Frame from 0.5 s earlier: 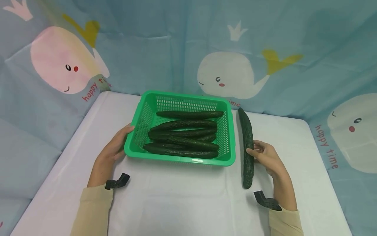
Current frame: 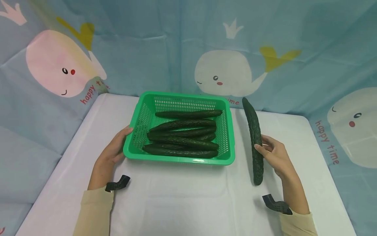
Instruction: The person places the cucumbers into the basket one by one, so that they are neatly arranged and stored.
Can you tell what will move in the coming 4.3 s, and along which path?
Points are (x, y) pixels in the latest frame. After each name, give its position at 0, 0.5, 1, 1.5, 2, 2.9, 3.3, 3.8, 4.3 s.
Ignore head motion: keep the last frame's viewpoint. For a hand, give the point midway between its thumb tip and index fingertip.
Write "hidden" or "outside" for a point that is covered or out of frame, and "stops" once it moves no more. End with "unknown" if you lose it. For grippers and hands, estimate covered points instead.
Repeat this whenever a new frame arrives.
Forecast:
long dark green cucumber: (256, 140) (259, 136) (256, 129) (243, 124) (225, 116) (196, 116) (187, 122) (191, 125) hidden
right hand: (256, 140) (259, 139) (256, 133) (244, 129) (228, 120) (198, 120) (187, 122) (194, 122) unknown

